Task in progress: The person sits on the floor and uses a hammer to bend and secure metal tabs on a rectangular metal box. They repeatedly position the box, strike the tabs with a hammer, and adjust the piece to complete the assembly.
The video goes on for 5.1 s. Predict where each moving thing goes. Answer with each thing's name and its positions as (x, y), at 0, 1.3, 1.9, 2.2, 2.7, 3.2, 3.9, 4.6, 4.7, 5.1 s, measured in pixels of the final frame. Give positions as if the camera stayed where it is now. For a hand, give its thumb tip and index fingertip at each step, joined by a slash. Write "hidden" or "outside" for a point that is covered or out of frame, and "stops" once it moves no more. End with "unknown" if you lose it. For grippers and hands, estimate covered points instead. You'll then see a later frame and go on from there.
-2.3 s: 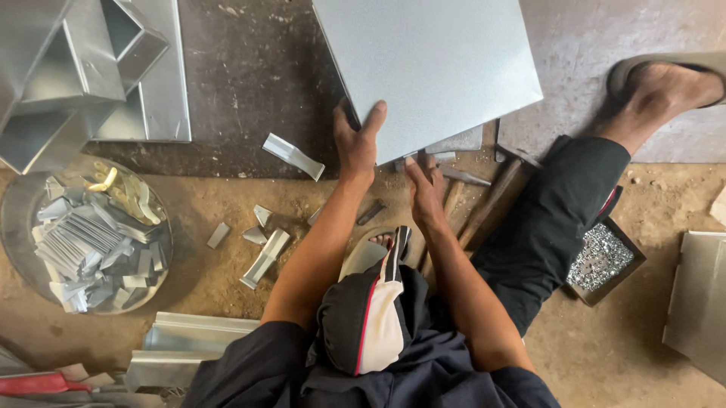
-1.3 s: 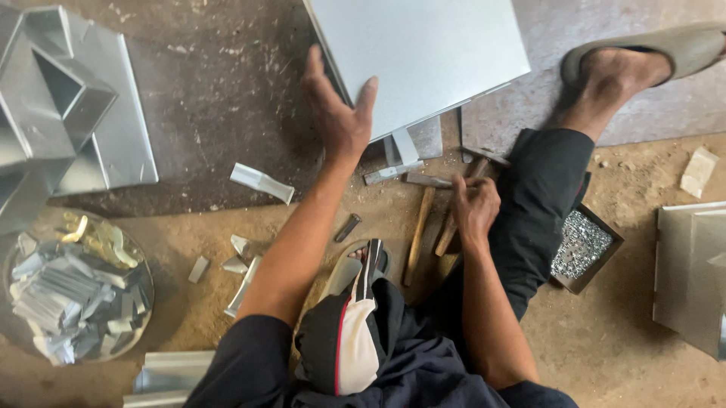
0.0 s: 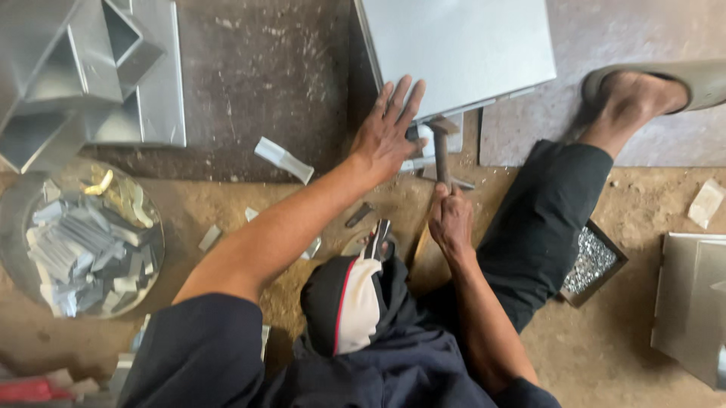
dark-handled hammer: (441, 168) (451, 168) (479, 191) stops
light-handled hammer: (425, 232) (425, 232) (425, 232) (425, 232) (425, 232) (425, 232) (425, 232) (443, 223) (451, 230) (460, 198)
tiny silver rivet: hidden hidden hidden hidden (568, 257) (422, 174) (429, 154) hidden hidden hidden
left hand: (409, 148)/(425, 138) (413, 147)/(418, 139) (412, 133)/(441, 109) (406, 133)/(440, 105) (422, 153)/(448, 94) (420, 156)/(447, 94) (422, 154)/(447, 95) (405, 144)/(437, 121) (399, 137)/(425, 132) (418, 137)/(417, 137)
right hand: (443, 188)/(441, 197) (443, 184)/(443, 196) (548, 212)/(566, 207) (563, 269)/(573, 268) (584, 251)/(575, 248) (430, 170)/(431, 165) (433, 143)/(435, 136) (432, 217)/(441, 216) (442, 220)/(442, 221) (461, 211)/(455, 232)

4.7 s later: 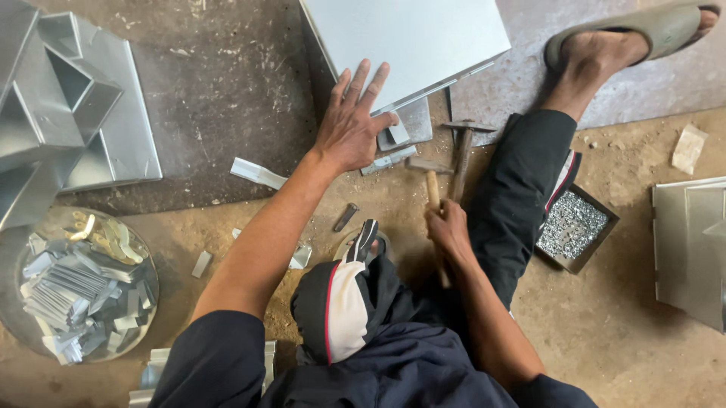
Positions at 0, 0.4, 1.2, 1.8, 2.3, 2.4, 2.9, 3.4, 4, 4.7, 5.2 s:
closed rectangular metal box: (405, 39) (405, 39) (405, 39) (405, 39) (405, 39) (405, 39) (398, 23) (377, 46) (383, 48) stops
light-handled hammer: (436, 213) (435, 180) (430, 173) (432, 200) (421, 218) (419, 218) (405, 209) stops
small flat metal tab: (398, 130) (398, 130) (398, 130) (398, 130) hidden hidden hidden (348, 114) stops
small flat metal tab: (201, 264) (201, 264) (201, 264) (201, 264) (201, 264) (201, 264) (201, 264) (201, 264) (201, 264) (200, 259) (281, 222)
left hand: (368, 130)/(393, 121) (386, 127)/(386, 127) (389, 129)/(390, 120) (386, 130)/(387, 126) (405, 140)/(405, 126) (405, 132)/(407, 122) (397, 105)/(384, 77) (314, 77)/(283, 50) (282, 222)/(270, 214) (181, 262)/(177, 256) (195, 256)/(187, 256)
right hand: (427, 205)/(427, 207) (439, 193)/(438, 214) (434, 189)/(431, 208) (434, 206)/(431, 232) (404, 219)/(415, 236) (403, 220)/(415, 237) (404, 215)/(418, 208) (412, 215)/(415, 211) (417, 213)/(418, 216) (432, 221)/(433, 223) (437, 225)/(436, 227)

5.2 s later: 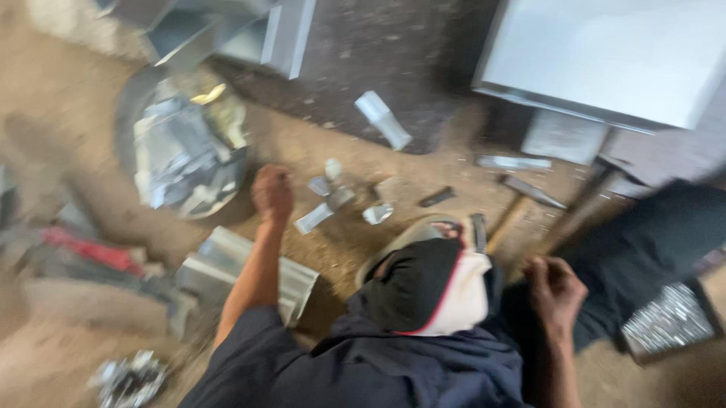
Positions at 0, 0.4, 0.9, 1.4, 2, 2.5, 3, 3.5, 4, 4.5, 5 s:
closed rectangular metal box: (607, 54) (607, 54) (607, 54) (607, 54) (607, 54) (607, 54) (607, 54) (639, 10) (635, 34) stops
small flat metal tab: (515, 103) (515, 103) (515, 103) (515, 103) (515, 103) (515, 103) (515, 103) (511, 111) (522, 141) stops
small flat metal tab: (383, 178) (497, 184) (529, 222) (527, 239) (527, 229) (523, 229) (518, 228) (637, 169) (653, 155) (660, 150) (655, 145)
left hand: (292, 170)/(286, 167) (497, 197)/(503, 180) (542, 238)/(539, 222) (524, 249)/(528, 226) (518, 240)/(523, 212) (520, 244)/(524, 225) (518, 243)/(525, 222) (560, 42)/outside (569, 75)/(516, 24) (567, 78)/(516, 27) (569, 77)/(521, 25)
right hand: (537, 257)/(532, 257) (499, 225)/(522, 201) (523, 243)/(536, 231) (532, 258)/(539, 246) (540, 231)/(548, 220) (535, 238)/(543, 228) (529, 239)/(540, 225) (639, 179)/(659, 178) (650, 161)/(669, 166) (657, 156)/(678, 160) (649, 142)/(669, 148)

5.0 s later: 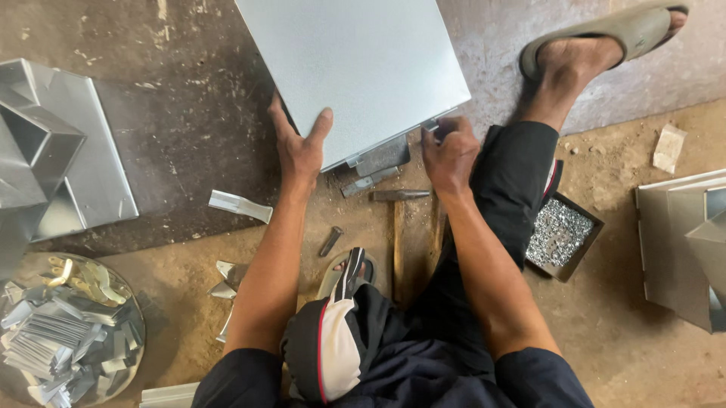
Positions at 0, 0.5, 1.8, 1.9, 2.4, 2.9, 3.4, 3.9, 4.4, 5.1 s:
closed rectangular metal box: (354, 66) (354, 71) (335, 76) (305, 71) (295, 80) (304, 96) stops
dark-handled hammer: (437, 215) (437, 215) (437, 215) (437, 215) (437, 215) (445, 206) (410, 189) (404, 181) (403, 180) (442, 198)
small flat metal tab: (353, 162) (352, 164) (328, 169) (305, 170) hidden hidden hidden hidden hidden hidden
small flat metal tab: (431, 125) (429, 125) hidden hidden (381, 151) (386, 155) stops
left hand: (330, 114)/(279, 88) (328, 114)/(279, 87) (300, 119)/(246, 94) (277, 120)/(222, 93) (366, 154)/(379, 148) (372, 161)/(387, 151) (372, 165)/(385, 155) (381, 161)/(380, 152) (382, 160)/(383, 146) (363, 157)/(390, 153)
right hand: (427, 124)/(441, 122) (428, 126)/(436, 111) (404, 134)/(412, 145) (389, 137)/(399, 145) (393, 155)/(400, 168) (434, 202)/(437, 212) (416, 201)/(416, 218) (409, 200)/(412, 217) (406, 197)/(408, 209) (559, 213)/(562, 209)

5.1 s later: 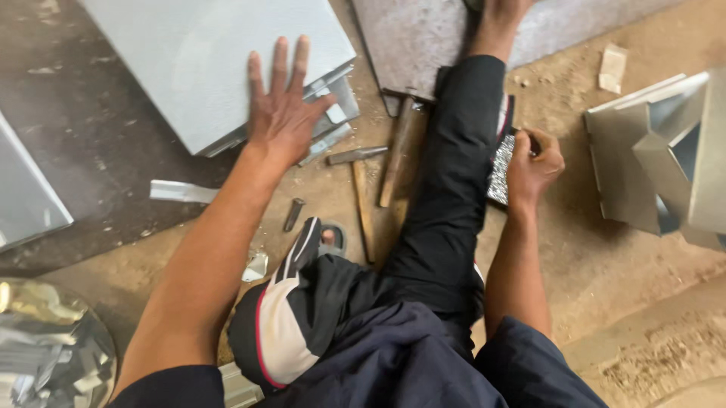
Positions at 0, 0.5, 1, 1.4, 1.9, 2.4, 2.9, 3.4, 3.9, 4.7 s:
light-handled hammer: (363, 202) (363, 202) (363, 202) (363, 202) (363, 202) (363, 202) (383, 192) (376, 153) (372, 152) (377, 197)
tiny silver rivet: hidden hidden (408, 154) (348, 145) (340, 113) hidden hidden hidden hidden (332, 111)
left hand: (305, 109)/(334, 100) (296, 128)/(331, 103) (329, 128)/(317, 109) (327, 118)/(315, 108) (333, 121)/(318, 109) (304, 115)/(323, 108) (320, 109)/(319, 114) (319, 109)/(322, 108) (317, 109)/(321, 103) (314, 110)/(319, 112)
right hand: (512, 137)/(516, 133) (515, 166)/(517, 171) (429, 149)/(422, 144) (347, 143)/(346, 139) (336, 108)/(337, 100) (350, 147)/(354, 145) (379, 193)/(377, 202) (378, 168)/(387, 190) (374, 171)/(383, 196) (375, 191)/(378, 200)

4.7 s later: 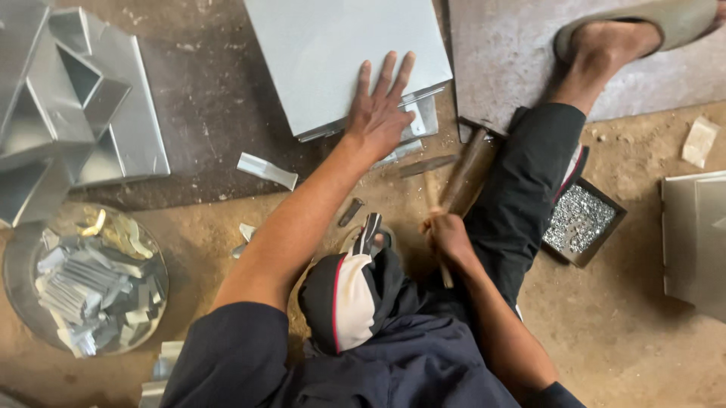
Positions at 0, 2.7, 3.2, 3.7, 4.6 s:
light-handled hammer: (436, 215) (421, 206) stops
open rectangular metal box: hidden hidden hidden outside (667, 111)
right hand: (436, 209)/(436, 218) (456, 184)/(451, 180) (508, 214)/(504, 209) outside (581, 224)/(591, 218)

